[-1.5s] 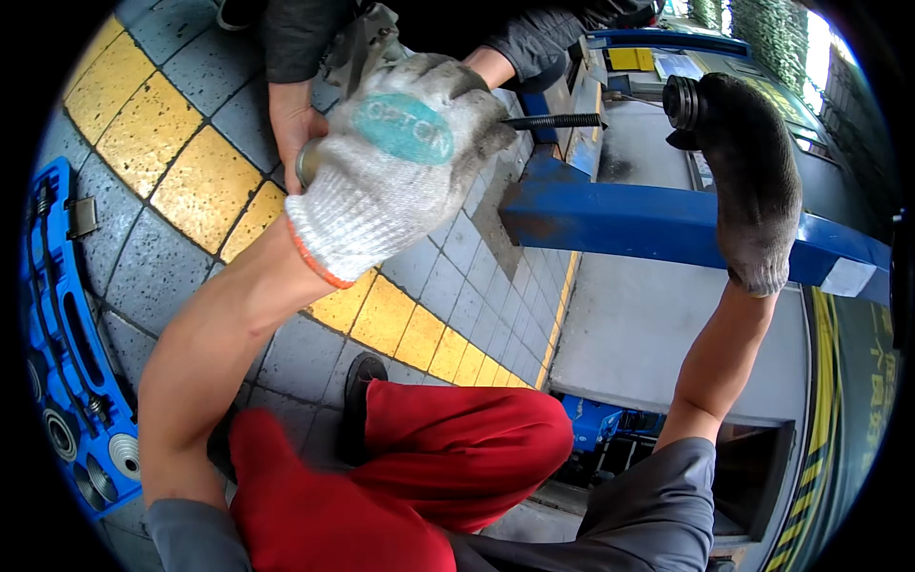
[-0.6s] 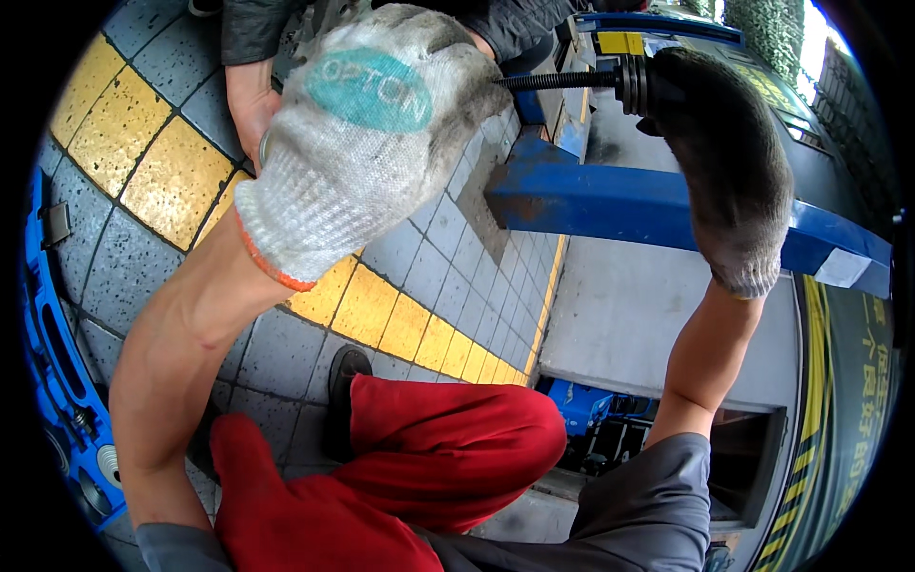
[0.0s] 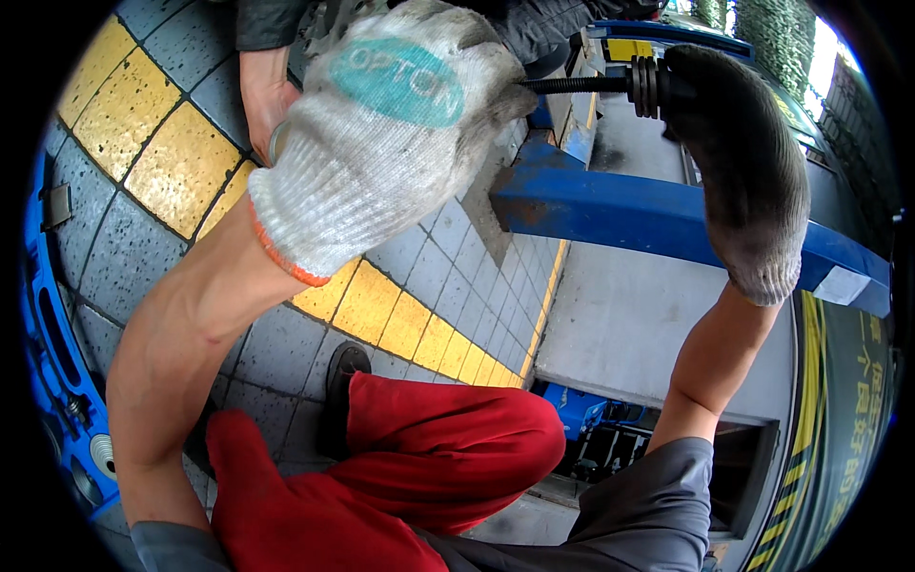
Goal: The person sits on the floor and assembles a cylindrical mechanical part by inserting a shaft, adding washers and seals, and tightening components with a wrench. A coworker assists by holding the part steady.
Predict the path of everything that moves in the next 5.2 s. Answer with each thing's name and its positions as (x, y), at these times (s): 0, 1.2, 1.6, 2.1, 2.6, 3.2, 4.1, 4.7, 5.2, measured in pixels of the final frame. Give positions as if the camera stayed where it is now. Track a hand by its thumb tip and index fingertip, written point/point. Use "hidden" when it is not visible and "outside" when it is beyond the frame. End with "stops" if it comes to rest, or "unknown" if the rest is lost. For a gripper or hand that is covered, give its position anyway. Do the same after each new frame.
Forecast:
black nut with thrust bearing washers: (646, 87) (660, 95) (663, 91) (665, 99) (664, 94) (663, 97) (671, 103) stops
black threaded rod: (572, 84) (587, 91) (587, 89) (607, 93) (602, 89) (603, 93) (608, 97) stops
left hand: (518, 100)/(520, 68) (521, 118)/(521, 76) (531, 110)/(525, 73) (545, 114)/(547, 75) (560, 112)/(545, 80) (549, 117)/(546, 73) (538, 123)/(541, 80) (540, 119)/(548, 71) (543, 115)/(549, 71)
right hand: (695, 125)/(679, 79) (708, 126)/(684, 79) (698, 107)/(679, 54) (702, 129)/(692, 74) (704, 113)/(686, 62) (704, 123)/(687, 70) (704, 90)/(695, 66) (695, 90)/(679, 27) (688, 107)/(680, 46)

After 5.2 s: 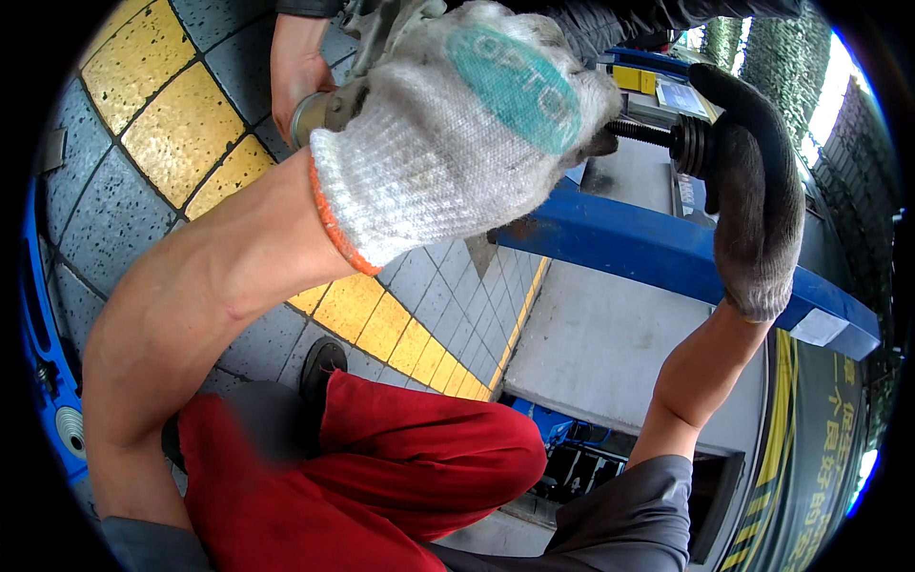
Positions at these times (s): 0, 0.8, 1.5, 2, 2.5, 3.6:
black nut with thrust bearing washers: (692, 146) (694, 151) (686, 146) (684, 149) (684, 151) (668, 148)
black threaded rod: (640, 132) (642, 135) (631, 132) (631, 135) (631, 137) (617, 136)
left hand: (579, 134)/(593, 92) (580, 141)/(586, 92) (572, 129)/(585, 80) (587, 141)/(606, 79) (580, 135)/(604, 70) (569, 143)/(590, 81)
right hand: (712, 148)/(715, 90) (722, 173)/(734, 98) (711, 166)/(707, 129) (706, 155)/(705, 91) (731, 157)/(730, 88) (752, 146)/(761, 78)

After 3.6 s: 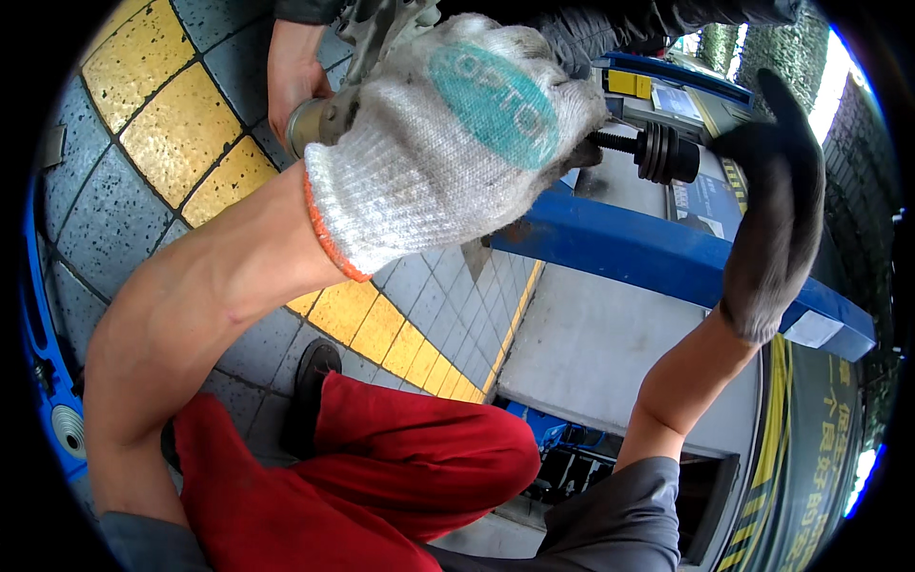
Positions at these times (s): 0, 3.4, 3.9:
black nut with thrust bearing washers: (663, 153) hidden (641, 131)
left hand: (565, 148)/(587, 87) (556, 152)/(559, 134) (550, 139)/(549, 111)

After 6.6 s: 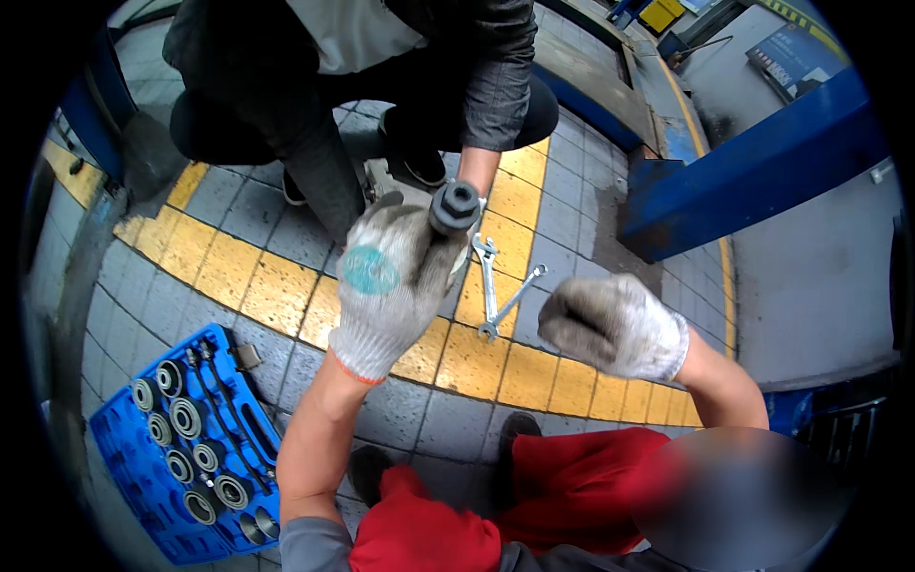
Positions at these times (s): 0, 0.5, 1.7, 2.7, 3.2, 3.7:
black nut with thrust bearing washers: (457, 204) (350, 219) (324, 183) (361, 175) (303, 194) (365, 208)
black threaded rod: hidden hidden hidden (357, 230) (313, 245) (356, 250)
metal cylindrical sleeve with end plate: hidden (418, 254) (408, 254) (408, 254) (388, 260) (370, 272)
left hand: (446, 238)/(443, 223) (398, 258)/(396, 224) (392, 114)/(307, 100) (413, 149)/(326, 133) (361, 311)/(326, 227) (370, 317)/(345, 276)
right hand: (551, 331)/(557, 322) (502, 356)/(501, 348) (430, 307)/(413, 311) (438, 301)/(421, 305) (444, 301)/(459, 254) (417, 296)/(426, 243)

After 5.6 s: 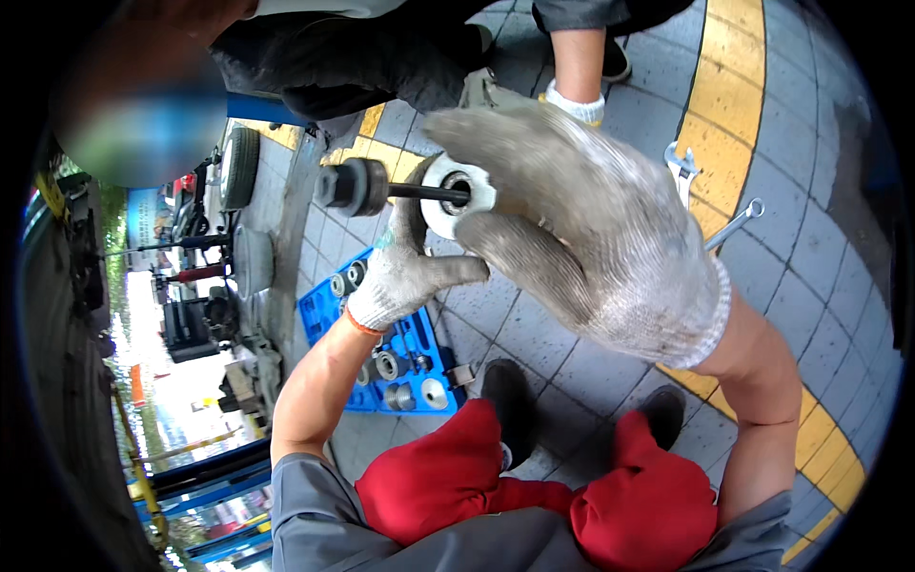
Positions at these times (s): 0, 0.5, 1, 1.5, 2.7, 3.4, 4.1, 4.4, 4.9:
black nut with thrust bearing washers: (353, 187) (372, 190) (441, 152) (498, 95) (450, 106) (431, 113) (438, 85) (442, 72) (425, 94)
black threaded rod: (425, 192) (444, 181) (481, 162) (511, 125) (532, 169) (517, 171) (529, 154) (533, 146) (515, 157)
metal cylindrical sleeve with end plate: (457, 197) (497, 210) hidden hidden (478, 205) stops
left hand: (480, 273)/(438, 176) (471, 195)/(481, 158) (513, 184)/(509, 149) (538, 180)/(516, 144) (556, 236)/(577, 231) (561, 236)/(583, 228) (563, 251)/(580, 236) (564, 253)/(580, 238) (577, 265)/(587, 254)
right hand: (491, 232)/(460, 146) (395, 176)/(338, 152) (432, 179)/(441, 117) (505, 122)/(500, 81) (522, 172)/(509, 117) (496, 164)/(499, 117) (490, 127)/(505, 97) (487, 120)/(510, 84) (479, 138)/(500, 110)

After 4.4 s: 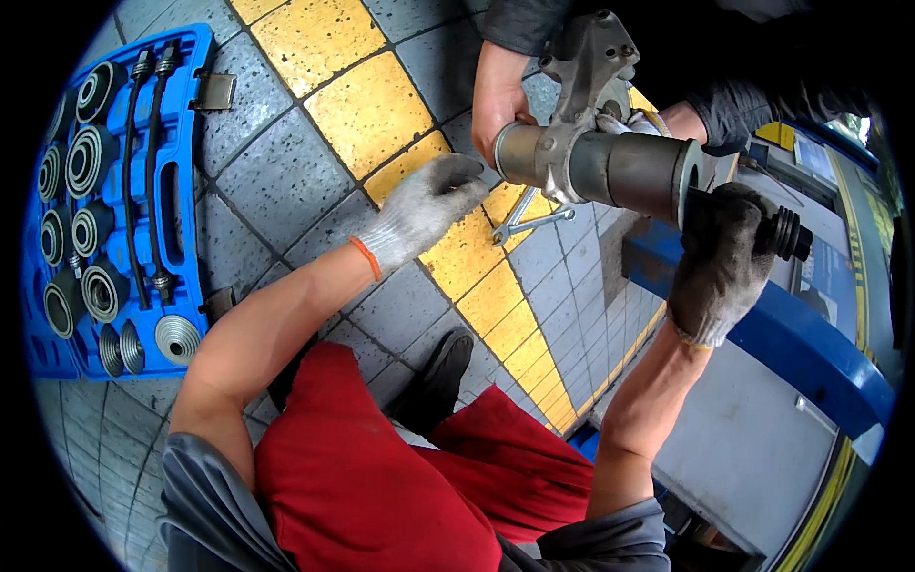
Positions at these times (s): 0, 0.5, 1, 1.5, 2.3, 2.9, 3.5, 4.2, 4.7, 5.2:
black nut with thrust bearing washers: (788, 235) (787, 233) (788, 232) (800, 224) (800, 239) (794, 222) (793, 233) (762, 201) (767, 225) (751, 205)
black threaded rod: (701, 199) (696, 195) (711, 201) (741, 196) (741, 208) (716, 195) (716, 203) (693, 190) (708, 222) (683, 195)
metal cylindrical sleeve with end plate: (646, 174) (646, 174) (646, 174) (646, 174) (646, 174) (652, 175) (662, 190) (705, 230) (706, 246) (707, 243)
left hand: (483, 187)/(476, 171) (462, 197)/(456, 184) (451, 213)/(446, 199) (465, 212)/(465, 204) (497, 153)/(532, 165) (498, 137)/(531, 148) (501, 143)/(537, 152) (612, 212)/(626, 111) (609, 207)/(629, 118) (612, 205)/(639, 127)
right hand: (740, 203)/(734, 178) (730, 199)/(723, 178) (749, 199)/(745, 165) (777, 197)/(761, 187) (764, 216)/(801, 179) (757, 202)/(789, 162) (742, 201)/(787, 170) (711, 191)/(762, 155) (742, 228)/(778, 167) (697, 204)/(751, 165)

